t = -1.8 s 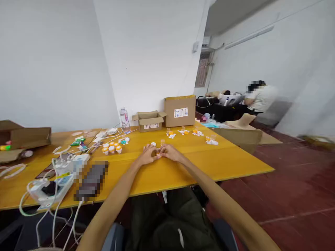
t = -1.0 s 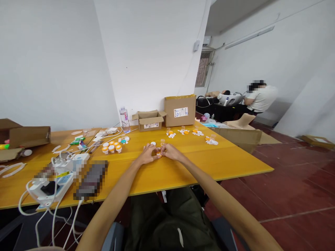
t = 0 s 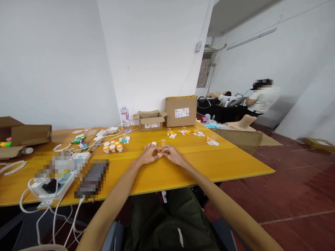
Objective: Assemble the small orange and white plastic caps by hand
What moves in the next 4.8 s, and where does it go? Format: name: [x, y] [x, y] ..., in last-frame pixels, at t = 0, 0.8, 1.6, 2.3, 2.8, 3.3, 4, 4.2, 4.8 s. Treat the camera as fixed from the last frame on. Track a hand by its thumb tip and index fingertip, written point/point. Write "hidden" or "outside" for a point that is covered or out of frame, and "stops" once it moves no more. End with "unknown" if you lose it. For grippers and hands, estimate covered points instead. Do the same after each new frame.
round white plastic cap: [154, 144] [154, 144] [162, 144] [160, 150] stops
left hand: [161, 156]/[160, 154] [160, 156]/[159, 155] [161, 156]/[160, 154] [161, 156]/[161, 150] [161, 156]/[161, 151] [161, 157]/[161, 152] [161, 156]/[161, 152] [161, 156]/[161, 152] [155, 152]/[156, 148]
right hand: [162, 154]/[159, 156] [156, 144]/[152, 143] [161, 144]/[161, 148] [160, 150]/[160, 155] [160, 152]/[157, 155] [160, 153]/[157, 155] [159, 153]/[156, 154] [159, 153]/[156, 154] [164, 149]/[159, 148]

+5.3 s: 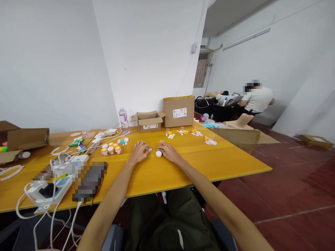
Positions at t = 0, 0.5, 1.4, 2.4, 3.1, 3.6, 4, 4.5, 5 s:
small white plastic piece: [150, 150] [151, 151] [150, 143] stops
small white and orange plastic piece: [158, 149] [160, 145] [153, 143] stops
left hand: [149, 150]/[151, 149] [150, 152]/[151, 152] [153, 145]/[150, 144] [151, 144]/[150, 144] [152, 145]/[150, 143] stops
right hand: [158, 149]/[155, 152] [160, 145]/[158, 145] [151, 144]/[151, 142] [152, 143]/[152, 143] stops

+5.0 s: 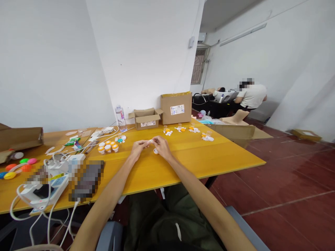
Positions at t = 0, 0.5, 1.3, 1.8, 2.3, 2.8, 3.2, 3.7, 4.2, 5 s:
left hand: [151, 143]/[150, 143] [152, 143]/[150, 143] [152, 143]/[150, 142] [151, 142]/[149, 142] [151, 142]/[149, 142] [151, 142]/[149, 143] [151, 143]/[149, 143] [144, 143]/[143, 141] [147, 144]/[145, 144] [152, 143]/[151, 142]

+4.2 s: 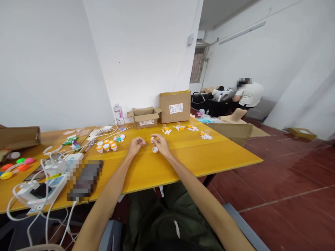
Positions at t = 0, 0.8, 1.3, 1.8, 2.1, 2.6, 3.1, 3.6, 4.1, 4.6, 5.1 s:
left hand: [146, 143]/[144, 143] [151, 142]/[149, 140] [152, 143]/[150, 140] [152, 142]/[149, 141] [153, 143]/[152, 142] [152, 141]/[149, 140] [151, 141]/[149, 139] [152, 142]/[154, 141] [149, 142]/[152, 140] [149, 142]/[147, 140] [152, 144]/[148, 142]

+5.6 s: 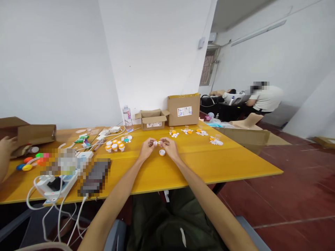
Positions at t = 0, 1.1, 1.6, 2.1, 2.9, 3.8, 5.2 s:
left hand: [157, 145]/[156, 143] [158, 143]/[157, 144] [156, 142]/[156, 142] [153, 141]/[152, 144] [149, 134]/[148, 145] [157, 141]/[156, 144] [160, 146]/[157, 145]

